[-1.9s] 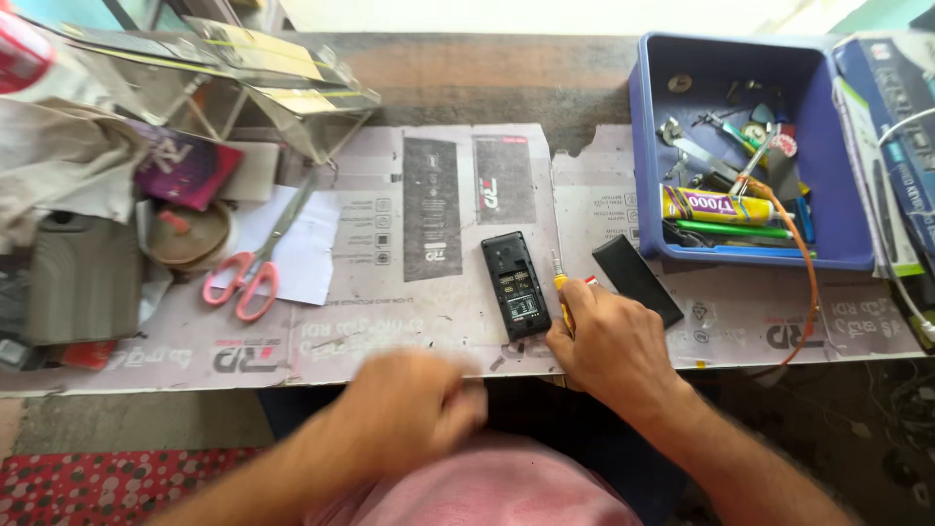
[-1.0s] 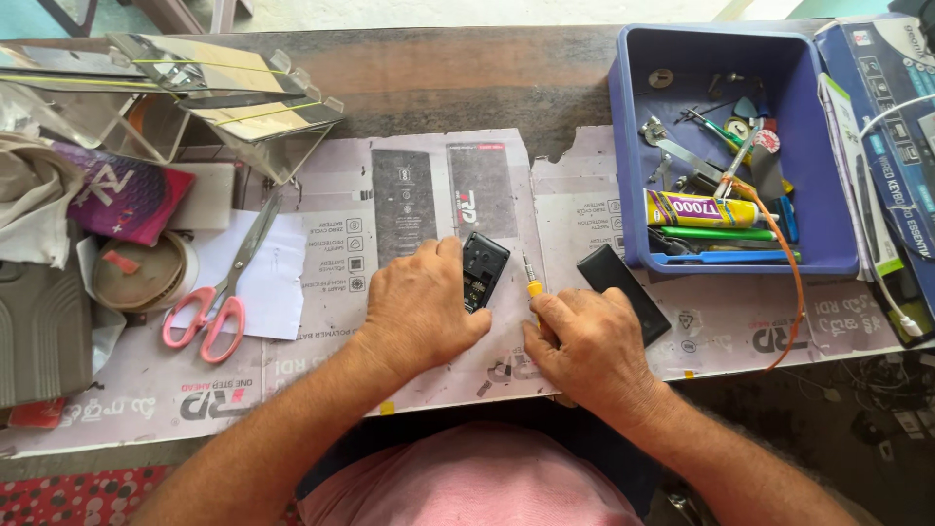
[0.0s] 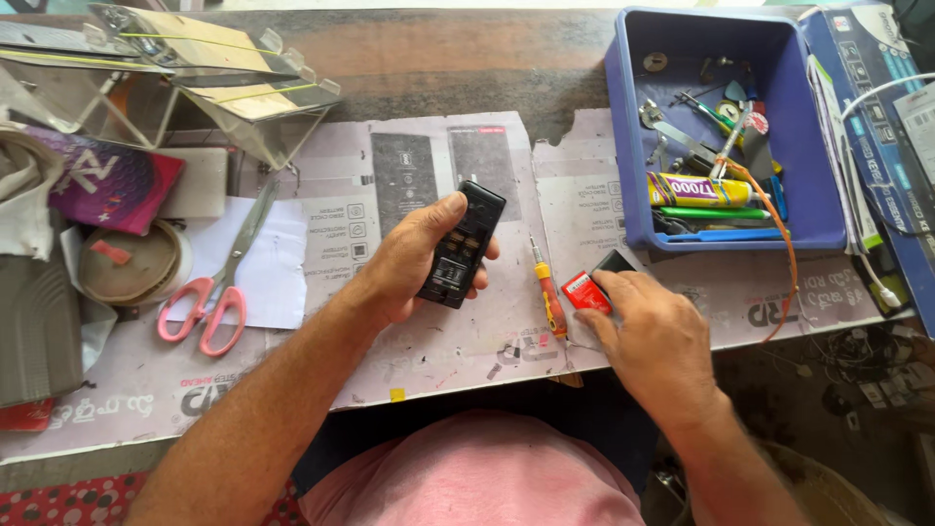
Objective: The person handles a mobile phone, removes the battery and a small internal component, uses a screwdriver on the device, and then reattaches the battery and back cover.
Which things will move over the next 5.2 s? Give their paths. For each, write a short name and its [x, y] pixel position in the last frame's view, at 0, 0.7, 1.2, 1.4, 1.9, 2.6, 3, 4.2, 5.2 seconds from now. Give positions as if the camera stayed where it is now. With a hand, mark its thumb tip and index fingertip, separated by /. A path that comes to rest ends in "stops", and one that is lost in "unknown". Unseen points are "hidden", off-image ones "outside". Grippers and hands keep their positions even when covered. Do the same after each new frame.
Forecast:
black Nokia keypad phone: [462, 244] [462, 245] [456, 245] [464, 242] [458, 235] [451, 201] [463, 206] [476, 207] [475, 203]
red phone battery: [586, 295] [576, 275] [483, 240] [445, 249] [409, 252] hidden hidden hidden hidden
black phone back cover: [615, 267] [634, 290] [646, 306] stops
left hand: [454, 197]/[483, 224] [436, 190]/[491, 222] [424, 180]/[492, 218] [425, 180]/[494, 222] [427, 180]/[484, 225] [433, 189]/[431, 186] [449, 207]/[436, 190] [454, 228]/[463, 177] [452, 224]/[462, 174]
right hand: [588, 310]/[603, 275] [577, 289]/[585, 260] [526, 228]/[522, 223] [497, 248]/[503, 228] [463, 258]/[467, 236] [457, 246]/[449, 235] [484, 236]/[469, 229] [499, 225]/[491, 227] [499, 227]/[491, 228]

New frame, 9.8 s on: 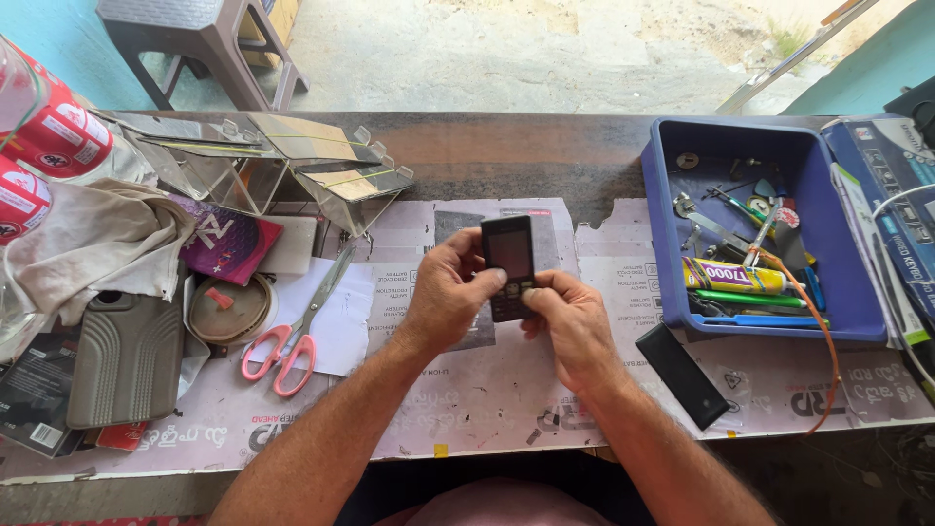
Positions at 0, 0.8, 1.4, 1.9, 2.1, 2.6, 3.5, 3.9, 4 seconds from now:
black Nokia keypad phone: [510, 267] [506, 266] [477, 304] [483, 292] [482, 287] [478, 276] [479, 291] [476, 278] [478, 277]
red phone battery: hidden hidden [481, 317] [480, 307] [478, 301] [476, 292] hidden hidden hidden
black phone back cover: [682, 376] [682, 373] [513, 316] [572, 320] [539, 332] [518, 334] [480, 296] [477, 278] [479, 277]
left hand: [499, 275]/[504, 245] [496, 271]/[502, 242] [486, 266]/[525, 282] [476, 247]/[530, 264] [464, 232]/[523, 254] [460, 229]/[508, 241] [479, 254]/[509, 267] [493, 267]/[507, 256] [493, 264]/[510, 254]
right hand: [530, 292]/[520, 288] [684, 400]/[712, 371] [507, 309]/[501, 282] [562, 272]/[564, 250] [537, 300]/[545, 265] [482, 329]/[499, 268] [499, 266]/[511, 240] [484, 353]/[500, 214] [481, 352]/[501, 214]

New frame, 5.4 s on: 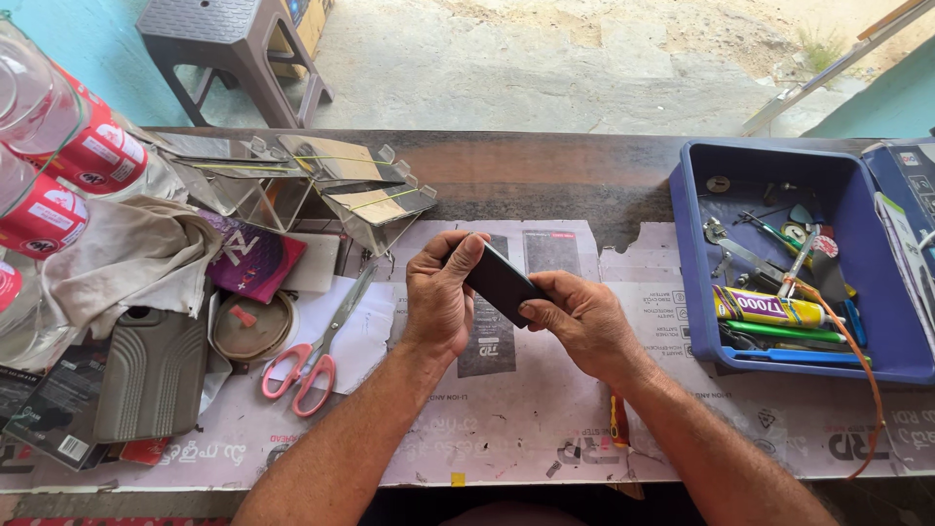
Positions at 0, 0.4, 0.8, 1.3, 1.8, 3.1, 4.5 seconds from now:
black Nokia keypad phone: [504, 283] [508, 269] [507, 269] [515, 264] [530, 269] [535, 270] [526, 264]
left hand: [473, 244]/[480, 242] [477, 247]/[493, 225] [505, 257]/[498, 232] [483, 249]/[501, 232] [503, 262]/[512, 238] [517, 277]/[522, 241] [504, 265]/[513, 238]
right hand: [525, 307]/[518, 290] [551, 280]/[525, 274] [544, 287]/[522, 272] [545, 291]/[520, 282] [552, 289]/[537, 284] [555, 287]/[545, 287] [550, 296]/[529, 282]

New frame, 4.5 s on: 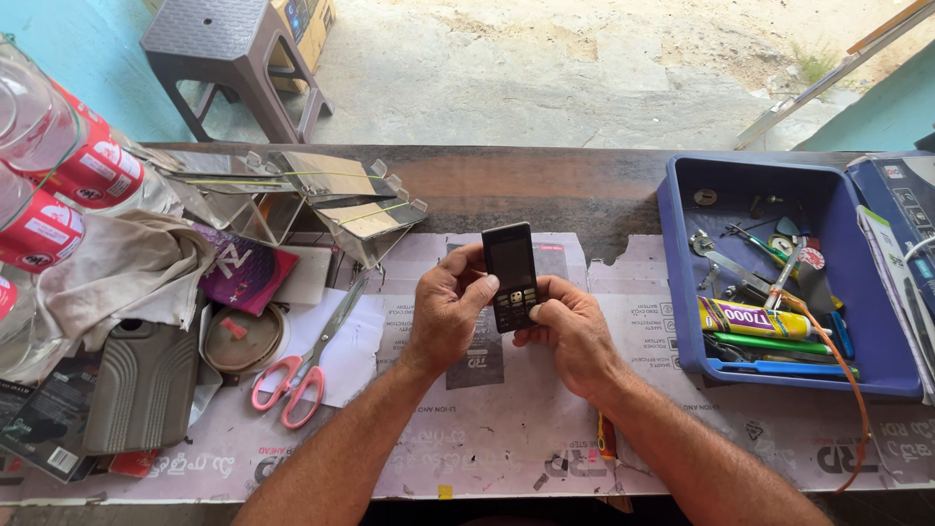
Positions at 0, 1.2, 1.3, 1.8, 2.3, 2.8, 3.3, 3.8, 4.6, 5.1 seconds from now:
right hand: [537, 309]/[516, 296] [518, 319]/[510, 303] stops

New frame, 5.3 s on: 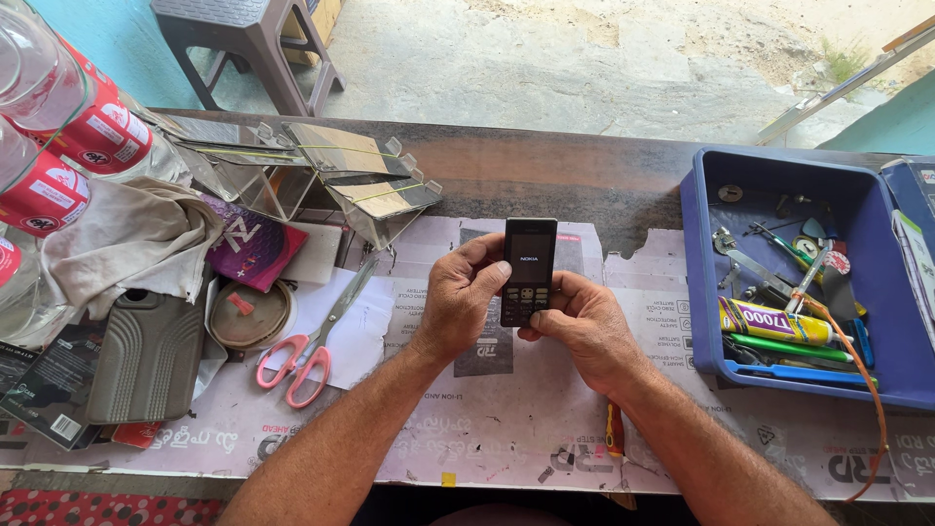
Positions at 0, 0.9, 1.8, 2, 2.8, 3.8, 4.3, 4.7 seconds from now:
right hand: [529, 313]/[523, 294] [530, 314]/[525, 294] [530, 314]/[523, 294] [530, 314]/[524, 295] [532, 316]/[524, 295] [534, 315]/[524, 296] [545, 316]/[532, 295] [551, 321]/[537, 299]

